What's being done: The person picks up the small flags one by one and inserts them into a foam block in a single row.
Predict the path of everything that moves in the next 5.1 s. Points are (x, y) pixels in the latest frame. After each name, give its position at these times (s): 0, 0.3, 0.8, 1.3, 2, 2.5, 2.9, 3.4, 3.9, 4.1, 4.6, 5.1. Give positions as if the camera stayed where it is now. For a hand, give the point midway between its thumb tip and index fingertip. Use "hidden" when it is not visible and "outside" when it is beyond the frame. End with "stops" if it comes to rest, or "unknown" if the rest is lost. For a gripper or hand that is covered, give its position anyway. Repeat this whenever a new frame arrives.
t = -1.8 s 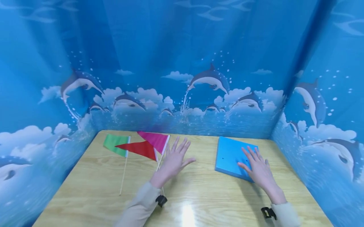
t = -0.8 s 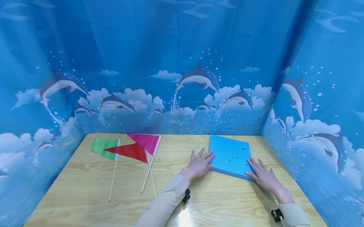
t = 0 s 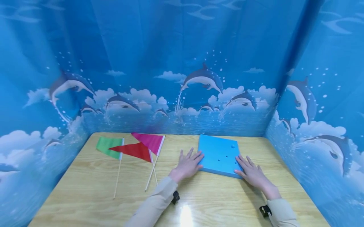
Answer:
blue foam block: (220, 155) (214, 155) (204, 155) (195, 157) (188, 163) (186, 165) stops
pink flag: (152, 142) (152, 142) (152, 142) (152, 142) (152, 142) (152, 142) (152, 142) (152, 142) (154, 141) (152, 140) (153, 126) (174, 112)
left hand: (203, 160) (198, 161) (187, 162) (178, 166) (170, 174) unknown
right hand: (235, 164) (230, 163) (220, 163) (212, 165) unknown

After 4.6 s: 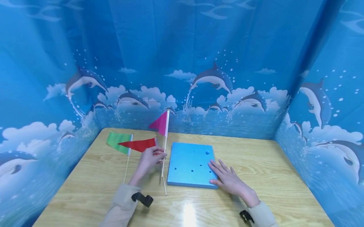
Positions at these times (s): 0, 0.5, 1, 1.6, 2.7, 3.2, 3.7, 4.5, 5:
pink flag: (162, 124) (183, 111) (199, 113) (208, 122) (211, 129) (212, 129) (215, 129) stops
left hand: (165, 153) (186, 147) (207, 147) (212, 153) (213, 159) (213, 159) (214, 159) (186, 142) (160, 148)

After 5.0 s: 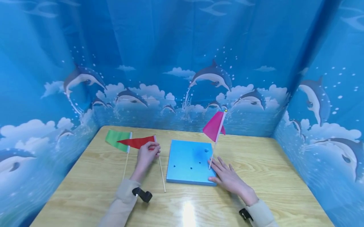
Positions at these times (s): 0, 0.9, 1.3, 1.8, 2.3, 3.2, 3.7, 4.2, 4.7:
red flag: (142, 142) (144, 142) (147, 140) (152, 138) (159, 126) (181, 115) (187, 119) (188, 123) (190, 125)
left hand: (159, 146) (156, 162) (148, 161) (150, 158) (158, 144) (189, 137) (193, 140) (193, 144) (194, 146)

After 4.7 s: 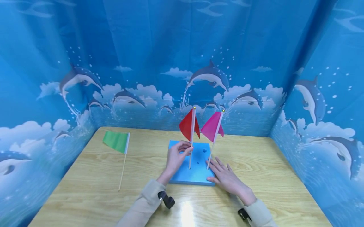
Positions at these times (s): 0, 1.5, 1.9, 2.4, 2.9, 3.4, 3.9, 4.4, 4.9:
green flag: (117, 140) (117, 140) (117, 140) (120, 140) (122, 139) (130, 125) (143, 110) (159, 113) (162, 116)
left hand: (192, 147) (130, 142) (121, 155) (123, 161) (123, 161) (130, 148) (152, 135) (167, 137) (170, 142)

